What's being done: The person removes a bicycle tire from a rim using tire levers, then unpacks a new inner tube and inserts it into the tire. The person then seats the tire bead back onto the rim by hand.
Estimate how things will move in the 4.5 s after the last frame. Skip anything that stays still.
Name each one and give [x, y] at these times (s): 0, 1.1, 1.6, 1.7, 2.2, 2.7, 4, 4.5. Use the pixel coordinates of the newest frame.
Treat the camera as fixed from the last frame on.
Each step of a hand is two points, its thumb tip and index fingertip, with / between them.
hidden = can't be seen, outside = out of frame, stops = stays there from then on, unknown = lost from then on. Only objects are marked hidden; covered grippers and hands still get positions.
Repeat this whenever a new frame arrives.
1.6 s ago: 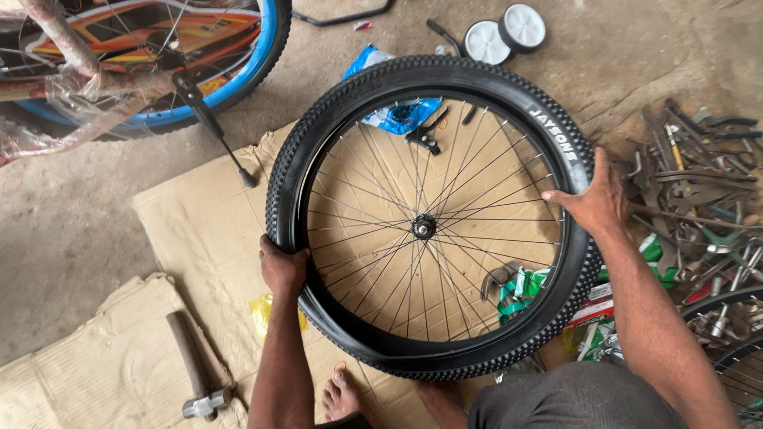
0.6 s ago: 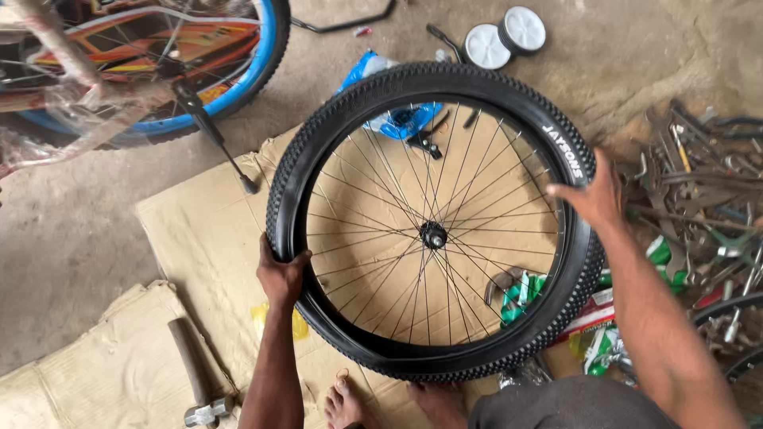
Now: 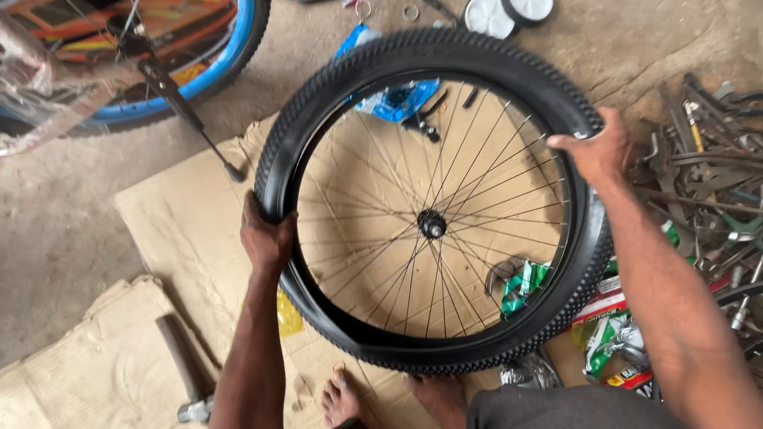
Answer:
left hand: [295, 209]/[246, 186] [296, 219]/[250, 204] [305, 238]/[249, 222] [302, 245]/[250, 231] [318, 265]/[271, 285] [331, 290]/[284, 301] [333, 299]/[298, 303] [320, 295]/[286, 301]
right hand: [551, 138]/[596, 110] [554, 157]/[591, 135] [517, 145]/[548, 96] [503, 152]/[517, 109] [499, 194]/[513, 170] [452, 254]/[471, 227] [408, 263]/[422, 224] [353, 315]/[353, 311]

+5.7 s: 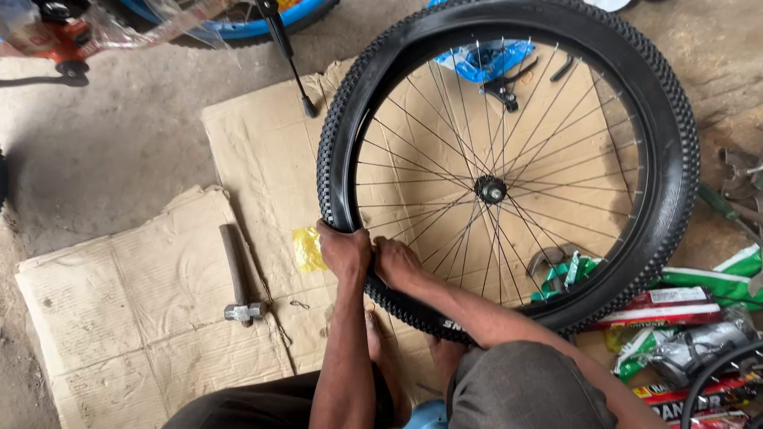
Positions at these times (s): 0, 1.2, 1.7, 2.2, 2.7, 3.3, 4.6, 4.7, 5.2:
spoked bicycle wheel with black tire: [492, 186] [487, 178] [487, 183] [488, 177] [484, 181] [488, 179] [496, 165] [490, 151] [480, 158]
left hand: [357, 227]/[322, 221] [357, 251]/[344, 239] [363, 232]/[337, 232] [380, 241]/[340, 251] [362, 259]/[352, 250] [365, 253]/[353, 244] [380, 234]/[336, 230] [373, 229]/[332, 223] [384, 295]/[377, 296]
right hand: [378, 253]/[382, 247] [369, 268]/[364, 262] [381, 252]/[368, 231] [385, 249]/[384, 241] [374, 249]/[371, 254] [374, 257]/[370, 258] [510, 187]/[517, 202] [502, 196]/[510, 200] [434, 269]/[437, 253]

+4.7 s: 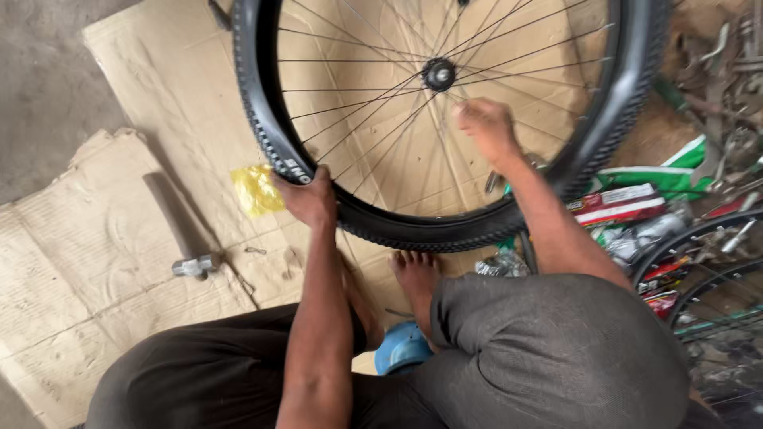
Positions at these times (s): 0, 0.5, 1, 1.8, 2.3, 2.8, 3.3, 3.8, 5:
spoked bicycle wheel with black tire: [440, 74] [430, 83] [430, 83] [430, 83] [434, 101] [428, 91] [425, 95] [426, 82] [430, 116]
left hand: [325, 177]/[278, 176] [347, 245]/[340, 247] [399, 322]/[395, 326] [373, 305]/[367, 302] [293, 121]/[281, 115] [310, 185]/[260, 176] [306, 184]/[251, 179] [296, 177]/[236, 171] [295, 175]/[258, 168]
right hand: [455, 125]/[464, 129] [394, 209]/[395, 193] [392, 194]/[393, 179] [391, 192]/[387, 184] [442, 168]/[462, 163] [593, 277]/[614, 271] [507, 273]/[532, 259] [616, 289]/[619, 291] [353, 192]/[345, 197]

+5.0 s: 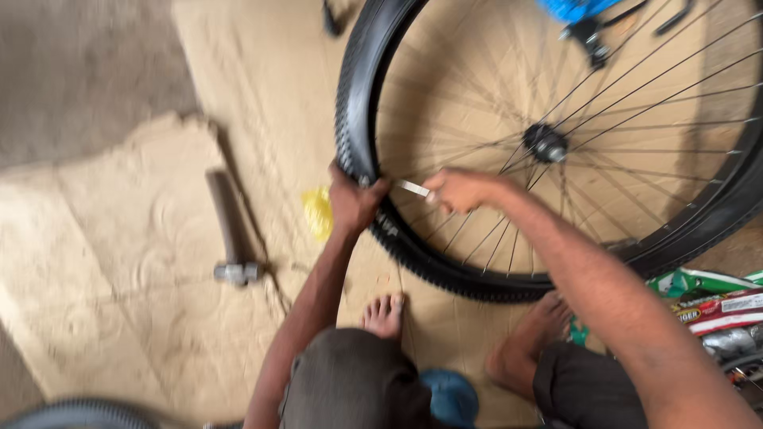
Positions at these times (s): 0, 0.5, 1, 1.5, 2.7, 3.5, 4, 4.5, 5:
spoked bicycle wheel with black tire: [545, 141] [555, 147] [556, 148] [553, 154] [543, 143] [556, 140] [561, 133] [550, 137] [539, 125]
flat metal tire lever: [416, 189] [423, 201] [416, 207] [378, 228] [400, 251] [401, 276] [459, 245] [433, 268] [433, 253]
left hand: [388, 181]/[340, 159] [392, 178]/[345, 150] [388, 188]/[344, 154] [398, 194]/[355, 160] [411, 220]/[364, 193] [407, 222]/[365, 200] [419, 228]/[356, 194] [419, 228]/[358, 190] [382, 171]/[325, 141]
right hand: [440, 207]/[425, 207] [430, 199]/[419, 199] [406, 223]/[403, 229] [372, 224]/[379, 212] [394, 264]/[395, 265] [412, 297]/[410, 297] [471, 257]/[473, 261] [413, 280]/[419, 282] [388, 329]/[388, 316]

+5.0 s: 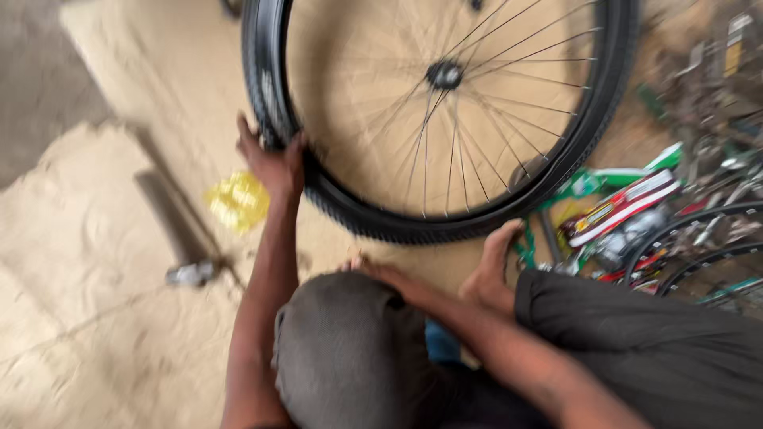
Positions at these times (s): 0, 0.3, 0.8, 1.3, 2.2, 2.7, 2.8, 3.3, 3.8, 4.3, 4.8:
spoked bicycle wheel with black tire: [445, 75] [448, 81] [457, 86] [458, 85] [461, 84] [448, 88] [450, 72] [442, 48] [430, 31] [447, 22] [463, 39]
flat metal tire lever: [376, 216] [372, 204] [358, 186] [346, 215] [391, 209] [375, 231] [371, 220] hidden hidden hidden hidden
red and white inner tube packet: [620, 207] [620, 207] [620, 207] [620, 207] [620, 207] [620, 207] [620, 207] [620, 207] [620, 207] [636, 196] [683, 197]
left hand: [306, 147]/[242, 128] [328, 169]/[280, 162] [330, 166]/[287, 154] [334, 166]/[289, 152] [332, 163]/[286, 150] [322, 163]/[293, 151] [320, 164]/[298, 155] [320, 168]/[273, 166] [352, 203]/[361, 201] [353, 193]/[365, 197] [336, 195]/[298, 189]
right hand: [352, 298]/[350, 287] [392, 221]/[381, 212] [374, 189]/[373, 195] [340, 223]/[339, 224] [404, 208]/[416, 208] [373, 239]/[379, 243] [360, 241]/[365, 247] [401, 262]/[416, 255] [447, 224]/[449, 205] [605, 181]/[627, 188] [678, 173]/[668, 165]

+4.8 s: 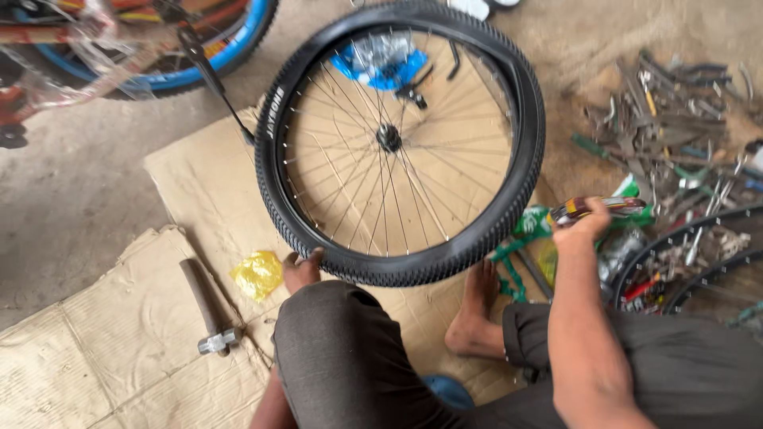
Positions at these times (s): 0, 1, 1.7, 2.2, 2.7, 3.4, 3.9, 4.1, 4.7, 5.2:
spoked bicycle wheel with black tire: [391, 138] [406, 170] stops
red and white inner tube packet: [596, 210] [366, 169] [405, 182] [413, 189] [426, 201] [433, 213] [432, 241] [445, 242] [441, 210] [426, 236]
left hand: [319, 247]/[294, 251] [407, 152]/[366, 123] [421, 170]/[389, 131] [431, 160]/[393, 149] [415, 146]/[397, 136] [421, 157]/[415, 136] [408, 167]/[418, 147] [449, 173]/[432, 173] [444, 172]/[438, 166] [413, 130]/[415, 152]
right hand: [588, 196]/[585, 195] [357, 227]/[367, 187] [397, 179]/[393, 128] [416, 175]/[409, 122] [423, 190]/[422, 116] [418, 213]/[419, 168] [450, 180]/[443, 152] [450, 166]/[442, 166] [438, 189]/[446, 168] [437, 202]/[468, 209]

